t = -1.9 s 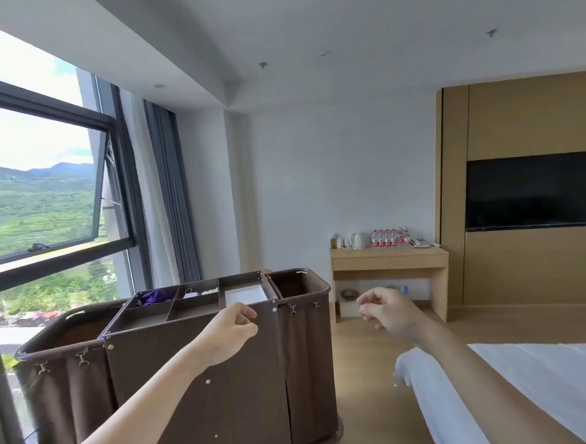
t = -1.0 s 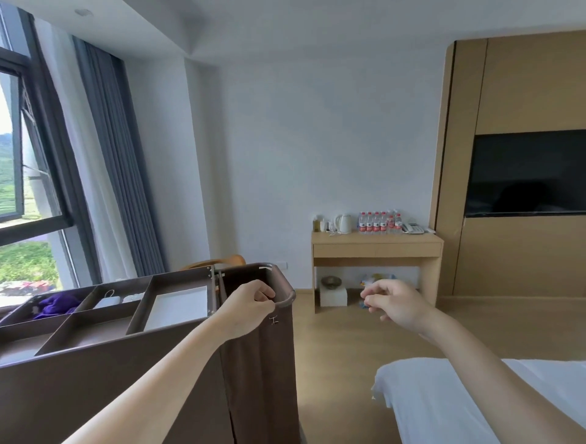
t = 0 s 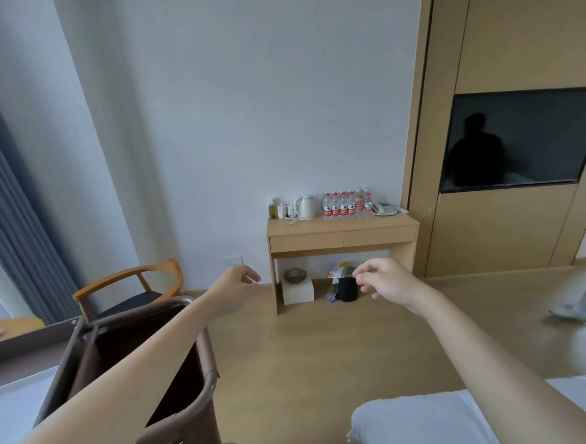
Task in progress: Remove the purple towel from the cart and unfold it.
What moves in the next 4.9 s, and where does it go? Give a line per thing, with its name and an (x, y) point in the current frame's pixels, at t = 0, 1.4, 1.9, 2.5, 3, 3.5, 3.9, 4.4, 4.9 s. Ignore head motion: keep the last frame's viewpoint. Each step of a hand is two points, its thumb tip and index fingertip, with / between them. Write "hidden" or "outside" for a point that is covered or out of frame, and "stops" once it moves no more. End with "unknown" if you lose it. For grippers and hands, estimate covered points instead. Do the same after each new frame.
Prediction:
left hand: (255, 285)/(258, 280) (209, 227)/(209, 227) (181, 225)/(181, 222) (135, 254)/(133, 255) (73, 261)/(70, 263) (26, 296)/(26, 298) outside outside outside
right hand: (361, 276)/(355, 276) (256, 211)/(254, 212) (219, 207)/(217, 209) (174, 229)/(173, 231) (119, 236)/(117, 237) (46, 262)/(45, 264) outside outside outside

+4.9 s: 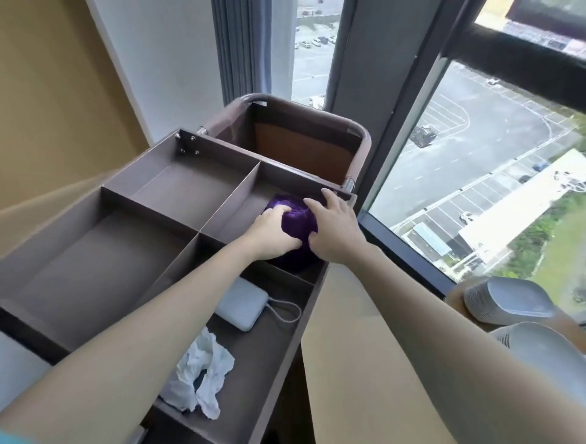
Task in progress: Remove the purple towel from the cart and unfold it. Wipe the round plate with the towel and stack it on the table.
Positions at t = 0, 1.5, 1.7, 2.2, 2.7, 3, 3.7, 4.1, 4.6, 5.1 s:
purple towel: (297, 227) (470, 335) (462, 356) (487, 375) (484, 420) (453, 417) outside outside outside outside
left hand: (299, 242)/(289, 209) (494, 314)/(496, 325) (477, 330)/(475, 340) (509, 365)/(501, 360) (470, 408)/(465, 423) (457, 418)/(430, 426) outside outside outside/(459, 440) (517, 443)/(510, 440)
right hand: (313, 234)/(307, 203) (492, 301)/(487, 305) (490, 328)/(488, 320) (503, 371)/(501, 373) (496, 390)/(519, 406) (470, 401)/(487, 414) outside outside (506, 440)/(500, 433) outside

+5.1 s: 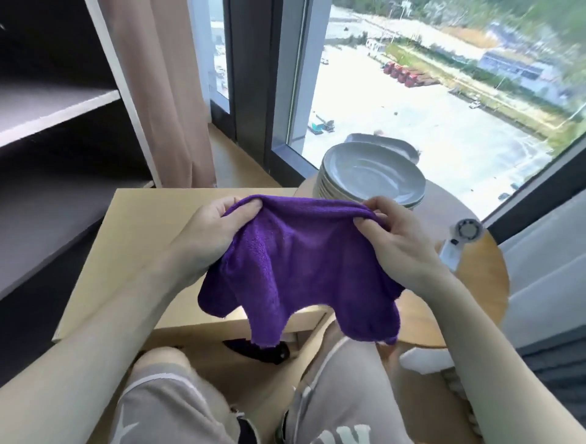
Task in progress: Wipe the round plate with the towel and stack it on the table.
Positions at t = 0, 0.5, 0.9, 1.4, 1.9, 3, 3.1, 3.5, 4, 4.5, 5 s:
purple towel: (304, 261) (392, 223) (362, 224) (286, 187) (433, 222) (369, 172) (369, 174) (392, 196) (412, 168) (379, 165) (376, 184)
left hand: (257, 201)/(265, 214) (389, 204)/(374, 201) (369, 192)/(353, 195) (278, 172)/(284, 160) (364, 185)/(372, 178) (337, 173)/(325, 148) (338, 165)/(325, 148) (330, 172)/(331, 150) (329, 175)/(326, 151) (329, 176)/(324, 151) (331, 169)/(329, 148)
right hand: (358, 215)/(351, 219) (428, 192)/(418, 187) (392, 221)/(365, 201) (274, 185)/(297, 143) (424, 200)/(437, 151) (347, 163)/(340, 149) (345, 168)/(336, 154) (376, 189)/(360, 182) (393, 161)/(387, 158) (354, 157)/(357, 154) (351, 181)/(348, 177)

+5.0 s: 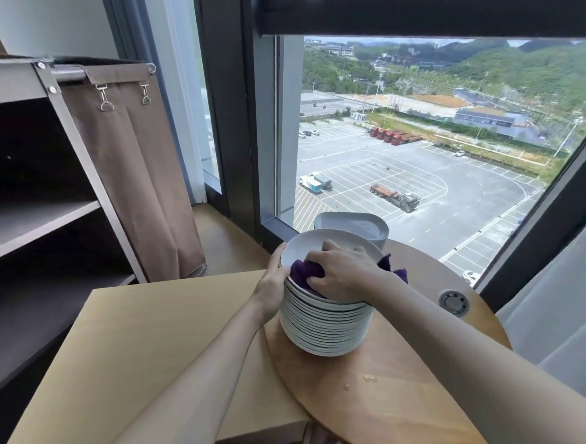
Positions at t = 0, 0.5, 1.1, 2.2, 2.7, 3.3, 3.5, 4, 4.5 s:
purple towel: (334, 275) (386, 263) (340, 256) (352, 249) (330, 281) (396, 273) (386, 250) (331, 278) (401, 274)
left hand: (288, 263)/(287, 240) (289, 264)/(295, 242) (287, 263)/(288, 244) (290, 264)/(289, 242) (286, 251)/(287, 239) (290, 267)/(289, 243) (293, 265)/(289, 242) (291, 260)/(287, 242) (294, 264)/(292, 242)
right hand: (306, 275)/(307, 268) (345, 256)/(359, 247) (295, 258)/(298, 243) (322, 244)/(323, 239) (300, 280)/(305, 273) (346, 253)/(355, 251) (325, 239)/(339, 233) (294, 260)/(300, 261) (352, 253)/(361, 258)

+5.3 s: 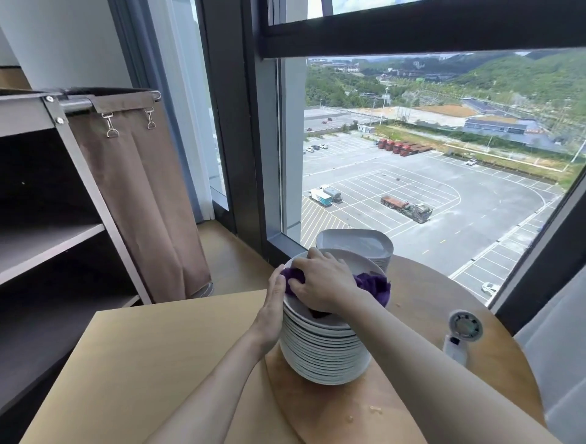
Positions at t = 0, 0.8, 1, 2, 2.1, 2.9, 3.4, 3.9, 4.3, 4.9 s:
purple towel: (343, 286) (401, 292) (389, 265) (385, 320) (399, 319) (390, 273) (371, 291) (394, 331) (385, 373) (288, 431)
round white plate: (333, 283) (333, 283) (333, 283) (333, 283) (333, 283) (333, 283) (329, 286) (326, 290) (299, 293) (171, 361)
left hand: (282, 275)/(287, 263) (289, 291)/(283, 267) (293, 287)/(286, 263) (293, 293)/(291, 264) (294, 294)/(293, 266) (306, 314)/(308, 316) (306, 313)/(306, 315) (312, 330)/(304, 320) (274, 326)/(266, 323) (127, 421)/(126, 415)
right hand: (288, 277)/(291, 273) (356, 270)/(362, 270) (341, 261)/(341, 255) (339, 298)/(351, 300) (355, 284)/(363, 287) (342, 274)/(344, 262) (355, 278)/(351, 258) (381, 296)/(379, 271) (373, 336)/(371, 299) (275, 386)/(278, 355)

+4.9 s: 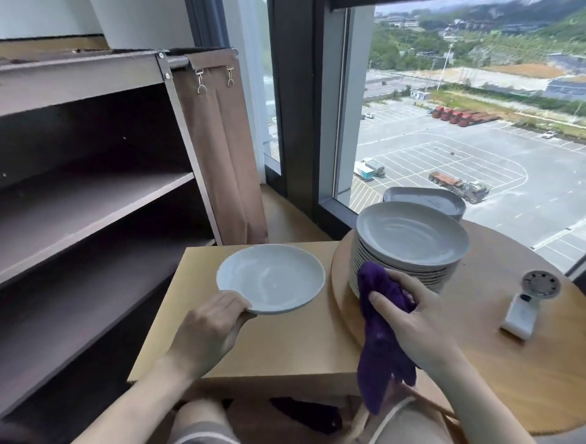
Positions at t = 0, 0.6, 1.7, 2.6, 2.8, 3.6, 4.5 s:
purple towel: (382, 330) (355, 391) (407, 353) (443, 361) (448, 365) (466, 358) (433, 374)
round white plate: (271, 277) (277, 313) (273, 317) stops
left hand: (250, 310)/(245, 308) (254, 357)/(256, 353) (279, 328)/(288, 317) outside outside outside (376, 356)/(384, 338)
right hand: (369, 297)/(372, 273) (338, 358)/(336, 335) (406, 328)/(404, 305) (415, 345)/(437, 323) (425, 350)/(438, 324) (452, 332)/(459, 307) (393, 353)/(395, 333)

